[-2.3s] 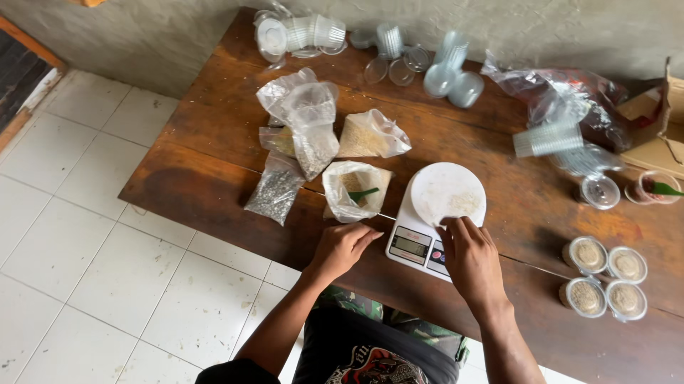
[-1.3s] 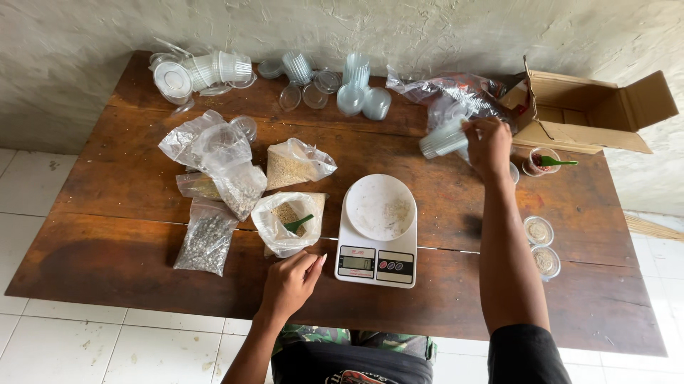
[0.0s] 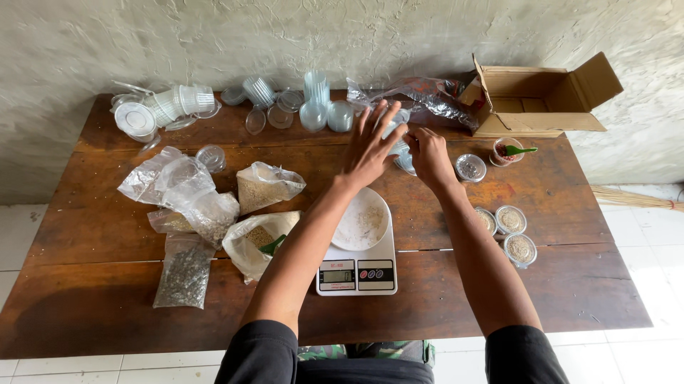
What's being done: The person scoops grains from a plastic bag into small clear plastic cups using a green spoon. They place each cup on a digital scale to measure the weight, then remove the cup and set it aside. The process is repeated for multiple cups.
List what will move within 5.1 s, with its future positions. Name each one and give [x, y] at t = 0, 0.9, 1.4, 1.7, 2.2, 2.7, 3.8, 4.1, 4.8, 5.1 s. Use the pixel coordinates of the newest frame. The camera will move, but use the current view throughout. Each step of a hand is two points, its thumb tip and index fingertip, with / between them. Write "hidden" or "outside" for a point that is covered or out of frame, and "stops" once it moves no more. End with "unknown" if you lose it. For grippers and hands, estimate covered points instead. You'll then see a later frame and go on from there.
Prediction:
small clear plastic cup: hidden hidden hidden hidden hidden [419, 123] [376, 207] [360, 224] [343, 235] [338, 234]
round clear plastic lid: hidden hidden hidden hidden hidden hidden [342, 197] [251, 236] stops
stack of clear plastic cups: [397, 137] [400, 135] [399, 137] [401, 135] [404, 137] hidden [370, 151] stops
left hand: [383, 148]/[402, 121] [406, 150]/[403, 128] [402, 155]/[403, 126] [402, 152]/[403, 126] [420, 150]/[408, 113] [430, 148]/[428, 98] [380, 237]/[365, 191] [376, 247]/[356, 189] [362, 261]/[329, 206] [331, 226]/[290, 200]
right hand: [405, 136]/[406, 138] [407, 139]/[407, 140] [408, 150]/[409, 143] [416, 145]/[419, 139] [420, 139]/[418, 135] [432, 133]/[431, 129] [394, 220]/[388, 221] [379, 236]/[379, 231] [354, 244]/[355, 241] [352, 241]/[359, 240]

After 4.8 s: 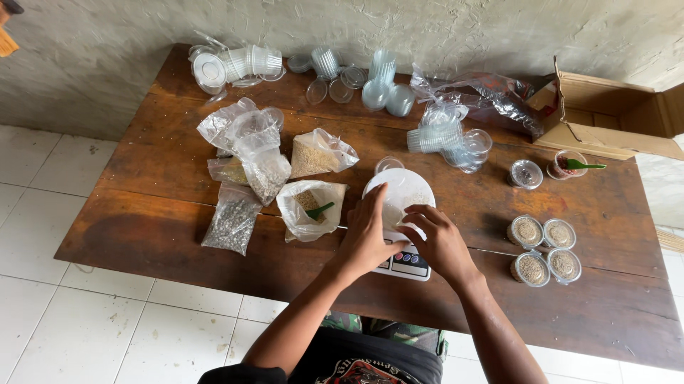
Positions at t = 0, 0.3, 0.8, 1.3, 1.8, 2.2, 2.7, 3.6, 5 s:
green plastic spoon: [318, 210] [318, 210] [318, 210] [314, 211] [309, 200] [305, 190] [324, 195] [330, 183] [331, 177]
left hand: [409, 242]/[387, 183] [388, 202]/[351, 170] [364, 193]/[347, 161] [359, 206]/[357, 183] [371, 214]/[373, 202] [367, 215]/[371, 211] [365, 212]/[371, 206] [368, 204]/[357, 179] [368, 204]/[357, 176]
right hand: [403, 225]/[405, 222] [401, 221]/[409, 222] [403, 208]/[405, 208] [320, 199]/[320, 191] [326, 183]/[329, 194] [313, 188]/[319, 197] [336, 182]/[333, 188] [330, 175]/[334, 177] [340, 164]/[339, 163]

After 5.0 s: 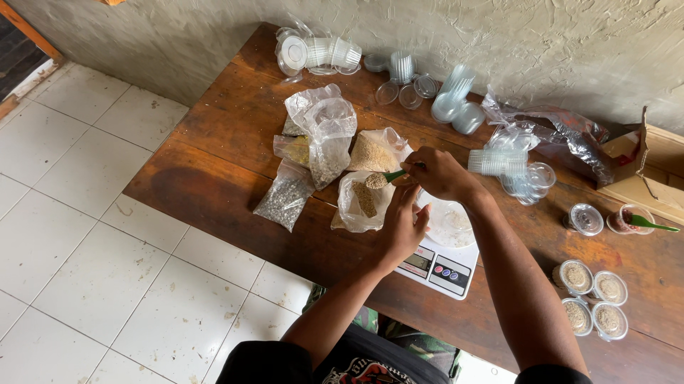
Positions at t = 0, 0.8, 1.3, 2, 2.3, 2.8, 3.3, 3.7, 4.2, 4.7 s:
green plastic spoon: [391, 177] [468, 186] [472, 209] [478, 204] [479, 209] [481, 208] [458, 196] [379, 194] [372, 187] [370, 209]
left hand: [429, 210]/[426, 180] [429, 204]/[433, 177] [429, 202]/[433, 174] [431, 199]/[433, 170] [431, 199]/[428, 170] [426, 206]/[421, 175] [387, 232]/[336, 186] [349, 205]/[337, 183] [375, 231]/[326, 176] [358, 228]/[325, 175]
right hand: [408, 166]/[405, 164] [492, 182]/[489, 180] [493, 204]/[491, 205] [502, 210]/[495, 213] [504, 214]/[496, 216] [502, 212]/[499, 216] [482, 205]/[480, 207] [387, 201]/[385, 205] [380, 200]/[382, 206] [378, 208]/[378, 209]

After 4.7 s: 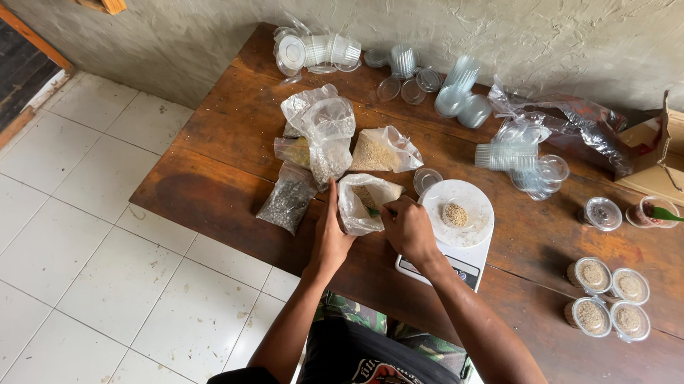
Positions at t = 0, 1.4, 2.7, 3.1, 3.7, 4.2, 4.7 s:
green plastic spoon: [374, 211] [386, 200] [408, 195] [469, 195] [481, 215] stops
left hand: [362, 232]/[326, 179] [380, 257]/[363, 198] [388, 244]/[340, 182] stops
right hand: [383, 211]/[383, 211] [401, 197]/[398, 204] [431, 195]/[425, 200] [497, 196]/[489, 200] [509, 219]/[501, 222] [497, 215]/[496, 220] [489, 215]/[495, 225]

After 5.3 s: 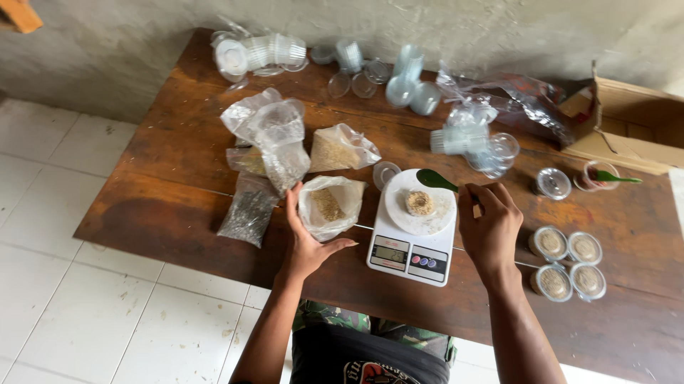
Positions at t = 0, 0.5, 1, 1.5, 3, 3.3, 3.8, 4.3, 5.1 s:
green plastic spoon: [439, 181] [323, 190] [332, 208] [339, 204] [349, 192] [365, 187] [435, 183] [438, 203] [440, 196]
right hand: [462, 189]/[460, 191] [334, 193]/[336, 196] [340, 203]/[343, 206] [353, 197]/[354, 206] [370, 185]/[369, 194] [388, 184]/[387, 189] [464, 185]/[457, 190] [462, 201]/[457, 205] [455, 198]/[456, 201]

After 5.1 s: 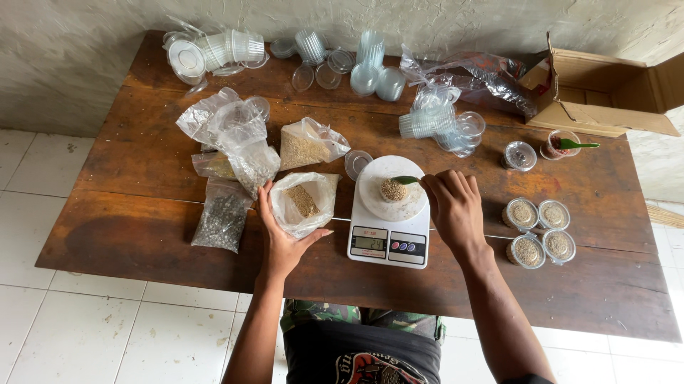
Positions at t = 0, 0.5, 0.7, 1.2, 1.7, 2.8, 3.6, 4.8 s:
green plastic spoon: [409, 180] [408, 182] [409, 180] [409, 178] [320, 192] [313, 201] [316, 192] [382, 172]
right hand: [424, 181]/[425, 184] [420, 184]/[426, 190] [423, 182]/[427, 189] [426, 180]/[429, 186] [343, 188]/[344, 190] [325, 196]/[325, 201] [329, 186]/[330, 189] [403, 169]/[401, 173]

